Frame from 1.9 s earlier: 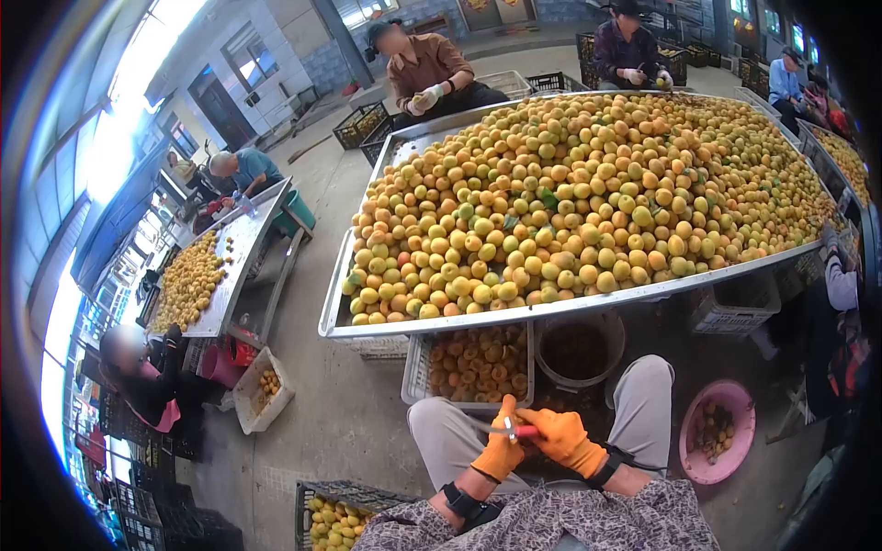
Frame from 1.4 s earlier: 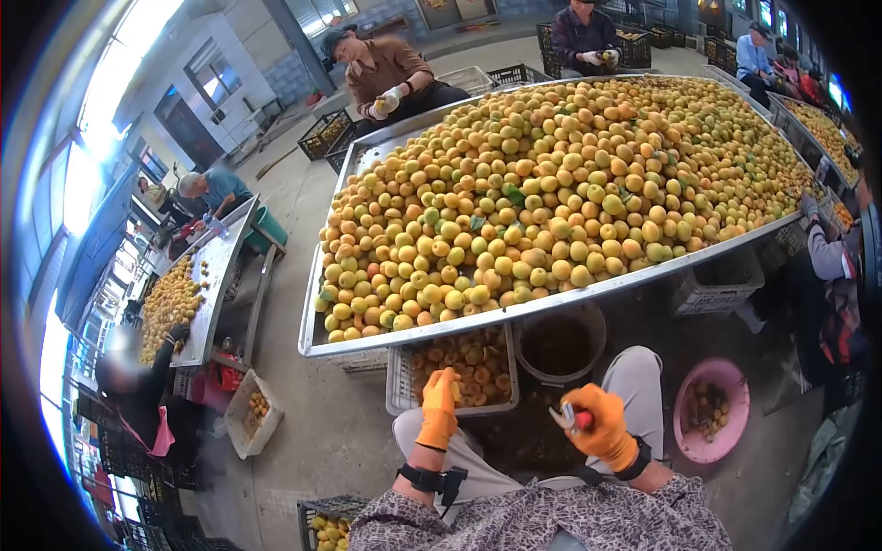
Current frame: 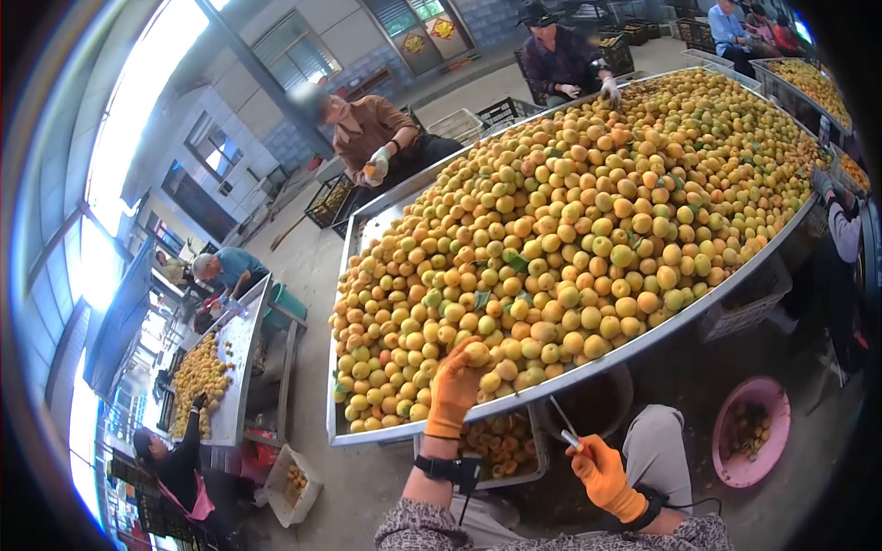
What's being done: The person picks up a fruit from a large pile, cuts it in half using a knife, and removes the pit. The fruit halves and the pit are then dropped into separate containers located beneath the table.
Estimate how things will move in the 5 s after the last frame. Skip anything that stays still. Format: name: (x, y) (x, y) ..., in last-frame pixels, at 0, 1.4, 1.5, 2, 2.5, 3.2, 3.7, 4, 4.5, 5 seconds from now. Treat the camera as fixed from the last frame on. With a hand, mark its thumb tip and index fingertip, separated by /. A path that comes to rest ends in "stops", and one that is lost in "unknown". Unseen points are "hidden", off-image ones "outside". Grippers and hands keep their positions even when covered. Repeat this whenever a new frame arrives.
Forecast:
curved knife with red handle: (569, 435) (518, 499) (542, 528) (521, 525) (523, 539) outside (546, 548) (541, 546) (544, 544) (548, 530)
yellow apricot: (475, 354) (484, 497) (463, 495) (483, 517) (488, 540) outside outside outside outside (494, 548)
left hand: (464, 354)/(476, 338) (482, 501)/(497, 478) (448, 497)/(474, 474) (461, 528)/(484, 492) outside/(489, 515) outside/(529, 544) outside/(507, 532) outside/(495, 546) outside/(497, 545) outside/(500, 527)
right hand: (569, 464)/(575, 449) (542, 502)/(546, 532) (569, 535)/outside (532, 545)/(535, 546) outside/(532, 546) outside/(517, 548) outside/(529, 550) outside outside/(540, 540) (543, 545)/(545, 538)

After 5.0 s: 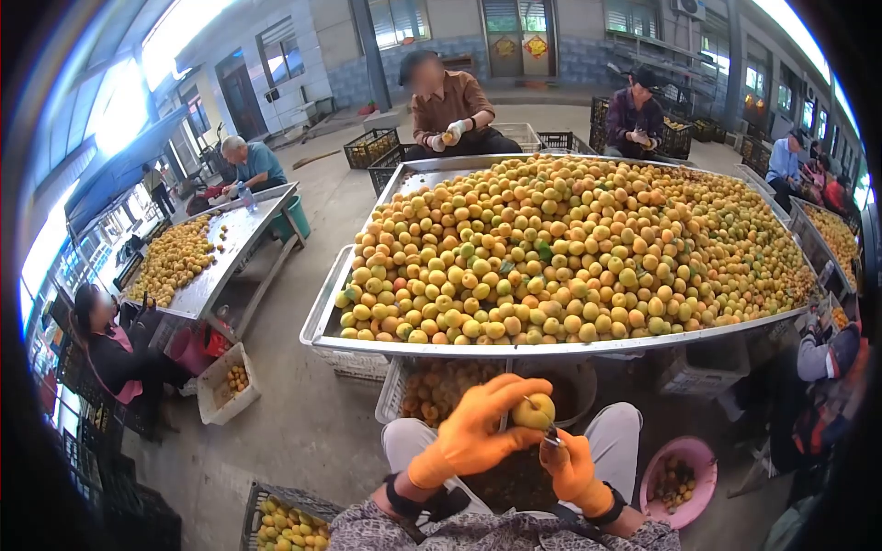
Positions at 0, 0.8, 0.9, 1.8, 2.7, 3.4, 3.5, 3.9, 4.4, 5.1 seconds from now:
curved knife with red handle: (550, 437) (515, 430) (527, 427) (552, 394) (598, 420) (541, 393) (571, 381) (623, 348) (622, 349) (610, 354)
yellow apricot: (533, 412) (529, 424) (526, 427) (516, 439) (556, 438) (463, 407) (453, 384) hidden hidden hidden
left hand: (542, 437)/(547, 386) (532, 444)/(540, 403) (540, 436)/(542, 401) (509, 442)/(517, 438) (538, 415)/(535, 417) (461, 392)/(471, 392) (433, 376)/(431, 368) (480, 326)/(485, 322) (532, 292)/(526, 280) (536, 282)/(529, 280)
right hand: (548, 446)/(539, 452) (514, 438)/(521, 399) (514, 441)/(525, 404) (528, 429)/(519, 429) (578, 438)/(574, 430) (534, 414)/(537, 403) (557, 403)/(555, 399) (628, 363)/(601, 373) (631, 362)/(604, 372) (607, 370)/(592, 376)

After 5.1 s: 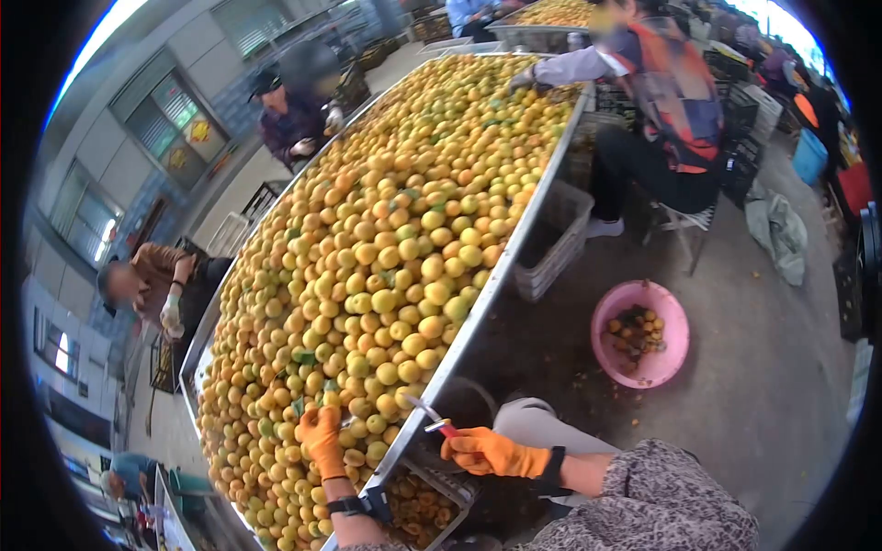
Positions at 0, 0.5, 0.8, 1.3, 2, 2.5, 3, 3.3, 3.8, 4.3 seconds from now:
curved knife with red handle: (437, 423) (421, 533) outside outside outside outside outside outside outside outside
yellow-orange apricot: (313, 416) (384, 546) outside outside outside outside outside outside outside outside
left hand: (323, 409)/(319, 408) outside/(370, 521) outside outside outside outside outside outside outside outside
right hand: (450, 441)/(447, 457) (443, 540)/(451, 547) outside outside outside outside outside outside outside outside

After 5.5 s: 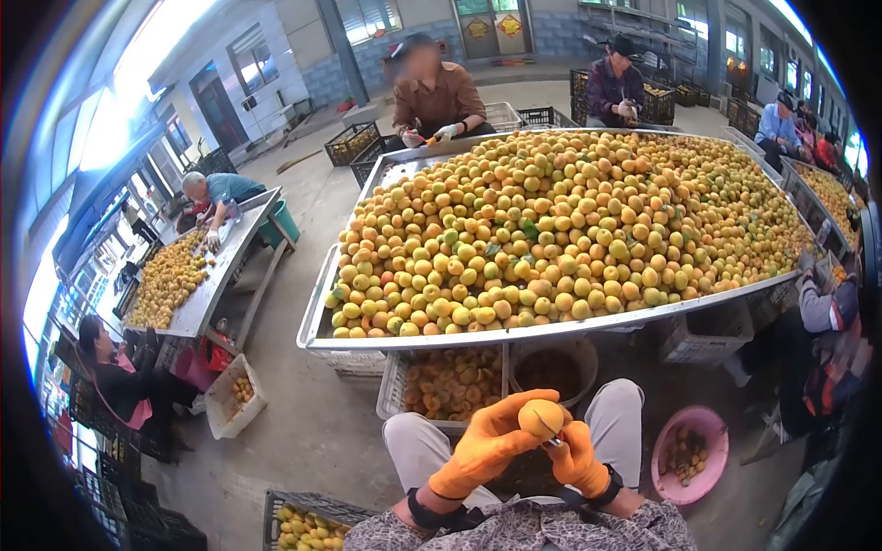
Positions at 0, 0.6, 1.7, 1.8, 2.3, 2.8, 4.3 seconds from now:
curved knife with red handle: (554, 439) (554, 434) (548, 406) (559, 395) (518, 388) (556, 380) (687, 497)
yellow-orange apricot: (542, 419) (533, 414) (485, 396) (493, 401) (521, 413) (513, 425) (521, 414)
left hand: (537, 437)/(550, 392) (536, 447)/(544, 393) (490, 410)/(498, 382) (495, 414)/(506, 385) (510, 417)/(524, 409) (476, 406)/(509, 409) (507, 392)/(538, 399)
right hand: (548, 444)/(544, 435) (549, 438)/(550, 439) (545, 434)/(551, 421) (539, 432)/(541, 405) (510, 429)/(513, 399) (564, 434)/(523, 405) (662, 523)/outside

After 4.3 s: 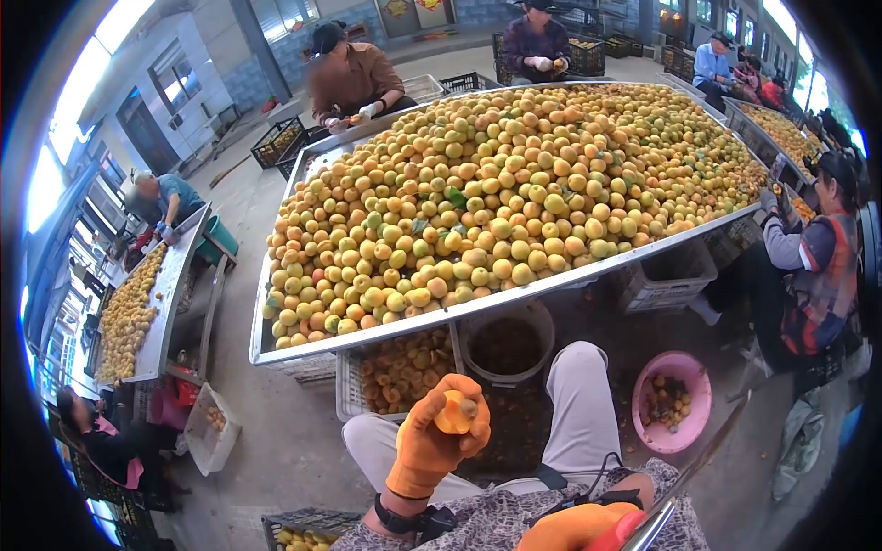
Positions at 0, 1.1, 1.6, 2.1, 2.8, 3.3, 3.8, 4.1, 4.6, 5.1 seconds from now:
curved knife with red handle: (661, 512) (484, 341) (522, 273) (532, 269) (539, 262) (538, 268) (484, 317) (475, 338) (481, 360) (502, 380)
yellow-orange apricot: (456, 412) (391, 377) hidden hidden hidden hidden hidden hidden hidden hidden
yellow-orange apricot: hidden hidden hidden hidden (416, 203) (393, 212) (440, 292) (448, 335) (447, 357) (419, 330)
left hand: (434, 390)/(474, 391) (388, 365)/(383, 363) (415, 237)/(417, 224) (414, 204)/(406, 194) (423, 215)/(420, 204) (405, 215)/(399, 205) (413, 293)/(450, 275) (421, 334)/(463, 313) (430, 356)/(466, 334) (401, 331)/(442, 316)
right hand: outside (485, 365)/(482, 358) (524, 286)/(509, 302) (534, 277)/(518, 292) (539, 274)/(525, 287) (545, 281)/(529, 295) (508, 330)/(493, 352) (498, 359)/(483, 377) (490, 383)/(477, 377) (530, 380)/(523, 430)

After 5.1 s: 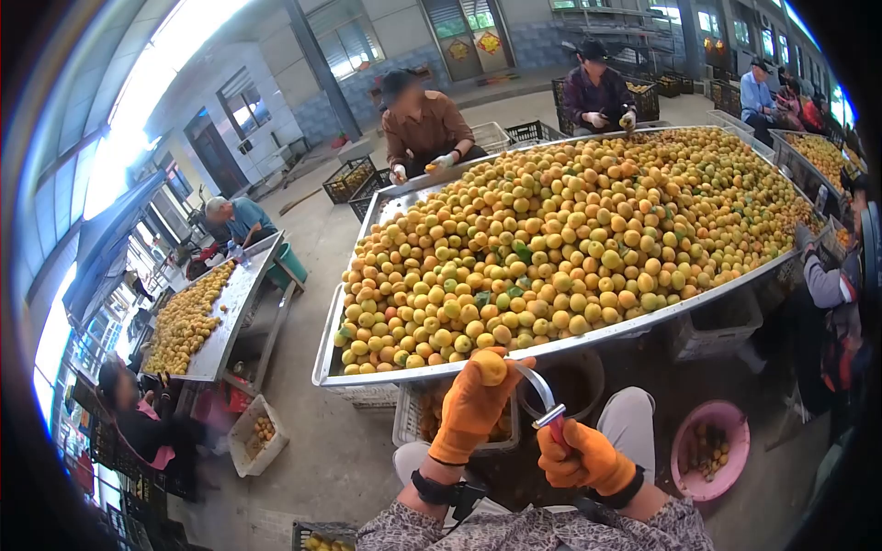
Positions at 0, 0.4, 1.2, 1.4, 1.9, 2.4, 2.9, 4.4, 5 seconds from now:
curved knife with red handle: (550, 412) (527, 408) (538, 423) (530, 429) (518, 434) (511, 431) (538, 459) (553, 460) (520, 429)
yellow-orange apricot: (487, 368) (499, 385) (488, 412) (473, 414) (470, 411) (483, 406) (502, 442) (517, 446) (492, 408)
left hand: (472, 367)/(506, 358) (471, 381)/(518, 368) (506, 428)/(484, 386) (494, 431)/(472, 382) (451, 413)/(485, 391) (449, 400)/(502, 388) (486, 460)/(527, 417) (511, 471)/(538, 418) (498, 424)/(503, 393)
right hand: (572, 413)/(562, 454) (542, 423)/(535, 440) (548, 441)/(540, 455) (538, 445)/(535, 458) (530, 450)/(524, 461) (518, 448)/(509, 448) (527, 465)/(522, 443) (533, 459)/(524, 449) (529, 443)/(536, 446)

